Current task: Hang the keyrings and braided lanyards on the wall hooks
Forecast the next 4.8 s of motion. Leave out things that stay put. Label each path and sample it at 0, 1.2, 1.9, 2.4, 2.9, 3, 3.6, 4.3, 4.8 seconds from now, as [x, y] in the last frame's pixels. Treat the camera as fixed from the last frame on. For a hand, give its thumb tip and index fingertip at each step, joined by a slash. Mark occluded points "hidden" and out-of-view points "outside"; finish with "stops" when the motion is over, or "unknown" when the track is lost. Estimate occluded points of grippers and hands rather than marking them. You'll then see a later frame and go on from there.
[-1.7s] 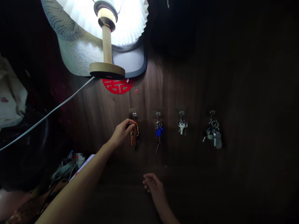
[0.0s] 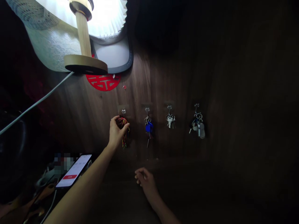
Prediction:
yellow multicolored braided lanyard: [125, 137] [125, 137] [125, 137] [125, 137] [125, 137] [125, 137] [125, 137] [125, 137] [125, 126]
left hand: [128, 124]/[120, 116] [123, 164]/[122, 158] [126, 193]/[129, 192] [128, 199]/[132, 204] [97, 221]/[116, 179] [90, 214]/[107, 170] [81, 216]/[99, 166] [126, 139]/[118, 130] [126, 129]/[125, 128]
right hand: [136, 171]/[136, 174] [138, 173]/[137, 175] [137, 174]/[137, 177] [134, 191]/[134, 194] [175, 186]/[162, 173] [190, 177]/[175, 156] [186, 170]/[175, 149] [143, 161]/[137, 158] [134, 120]/[125, 112]

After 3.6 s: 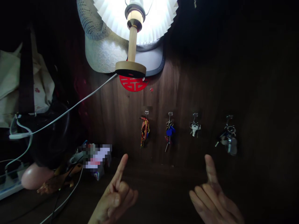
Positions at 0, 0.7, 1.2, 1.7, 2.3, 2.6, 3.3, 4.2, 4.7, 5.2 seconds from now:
red-brown braided lanyard: [144, 128] [144, 128] [146, 124] [143, 116] [123, 170] [123, 172] [121, 177] stops
yellow multicolored braided lanyard: [147, 130] [147, 130] [147, 126] [145, 125] [101, 185] [106, 186] stops
keyring with dark blue tags and key: [169, 136] [169, 136] [169, 136] [169, 136] [169, 136] [169, 136] [171, 133] [144, 177] hidden hidden
left hand: [120, 195]/[126, 158] [148, 139]/[141, 129] [147, 129]/[146, 128] [148, 121]/[147, 119] [123, 176]/[122, 168] [159, 147]/[151, 137] [182, 129]/[178, 128] [150, 180]/[148, 178] [208, 130]/[197, 128] [217, 129]/[209, 128]
right hand: [221, 184]/[205, 159] [167, 164]/[160, 160] [158, 122]/[150, 114] [157, 122]/[149, 115] [184, 134]/[178, 126] [176, 140]/[172, 131] [186, 124]/[176, 115] [215, 140]/[209, 131] [206, 139]/[198, 131] [222, 129]/[209, 124]

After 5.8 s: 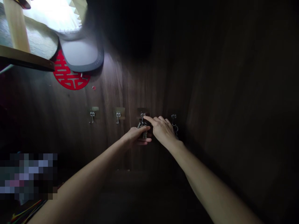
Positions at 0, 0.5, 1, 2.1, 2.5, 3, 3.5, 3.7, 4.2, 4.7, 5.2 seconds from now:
bunch of silver keys: [144, 129] [139, 125] [104, 187] hidden hidden hidden [85, 214] stops
keyring with large gray fob: [175, 129] [175, 129] [175, 129] [175, 143] [172, 142] [154, 167] [126, 200] [124, 202] [130, 204] [132, 201] [127, 185]
left hand: [151, 127]/[150, 130] [148, 123]/[148, 125] [106, 195]/[107, 194] [186, 137]/[178, 134] [186, 137]/[178, 134] [167, 168]/[160, 160] [116, 203]/[121, 181] [98, 221]/[109, 200] outside outside [6, 182]/[7, 212]
right hand: [152, 124]/[144, 117] [154, 124]/[143, 117] [185, 141]/[183, 133] [185, 132]/[181, 122] [180, 120]/[174, 118] [182, 122]/[175, 119] [139, 181]/[133, 173] [124, 203]/[116, 194] [116, 213]/[112, 203] [109, 209]/[109, 209] [87, 184]/[78, 207]

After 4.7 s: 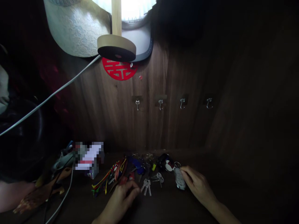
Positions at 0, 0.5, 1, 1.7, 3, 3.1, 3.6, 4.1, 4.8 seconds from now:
blue fob on a clasp keyring: [137, 166] [137, 166] [137, 166] [137, 166] [137, 166] [137, 166] [137, 166] [156, 175] [165, 168]
keyring with large gray fob: [175, 172] [183, 168] stops
left hand: [139, 188]/[138, 198] [111, 157]/[116, 178] [91, 161]/[107, 179] [126, 158]/[129, 156] [132, 161]/[131, 161] [132, 161]/[131, 161] [137, 154]/[137, 158] [160, 165]/[161, 171] [156, 163]/[158, 163]
right hand: [182, 172]/[179, 173] [173, 153]/[165, 171] [171, 153]/[162, 174] [166, 166]/[163, 168] [169, 166]/[166, 168] [169, 166]/[165, 168] [167, 167]/[163, 168] [163, 165]/[159, 170] [173, 157]/[168, 156]

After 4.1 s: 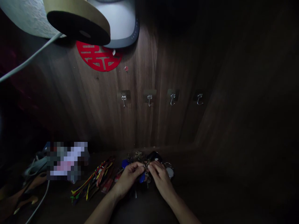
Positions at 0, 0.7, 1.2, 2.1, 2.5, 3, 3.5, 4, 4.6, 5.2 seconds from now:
blue fob on a clasp keyring: [143, 175] [152, 168] [175, 138] [174, 116] stops
keyring with dark blue tags and key: [128, 172] [128, 172] [128, 172] [128, 172] [128, 172] [128, 172] [128, 172] [128, 172] [124, 187] [126, 187]
left hand: [145, 166]/[147, 173] [142, 165]/[145, 163] [128, 160]/[131, 160] [128, 159]/[131, 159] [129, 159]/[132, 159] [128, 160]/[131, 159] [118, 155]/[120, 151] [117, 161]/[123, 158] [121, 172]/[129, 171] [109, 166]/[115, 162]
right hand: [149, 165]/[145, 170] [160, 156]/[155, 155] [174, 127]/[170, 130] [173, 109]/[170, 112] [176, 117]/[172, 122] [169, 141]/[165, 142] [153, 167]/[147, 167] [147, 173]/[139, 169] [145, 174]/[139, 172] [146, 173]/[140, 173]

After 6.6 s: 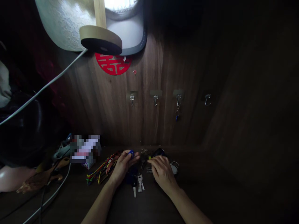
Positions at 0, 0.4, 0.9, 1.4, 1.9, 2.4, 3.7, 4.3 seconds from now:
blue fob on a small keyring: [131, 154] [143, 162] [148, 165] [165, 153] [181, 120] [180, 111] [177, 113] [177, 113]
left hand: [132, 154]/[131, 154] [143, 162]/[145, 156] [145, 165]/[145, 158] [127, 155]/[129, 154] [130, 157]/[133, 159] [130, 157]/[133, 158] [126, 155]/[129, 152] [121, 151]/[122, 150]
right hand: [153, 164]/[147, 163] [147, 167]/[143, 161] [155, 160]/[153, 161] [167, 145]/[166, 147] [184, 113]/[182, 114] [181, 103]/[179, 104] [153, 157]/[147, 153] [147, 169]/[142, 172]

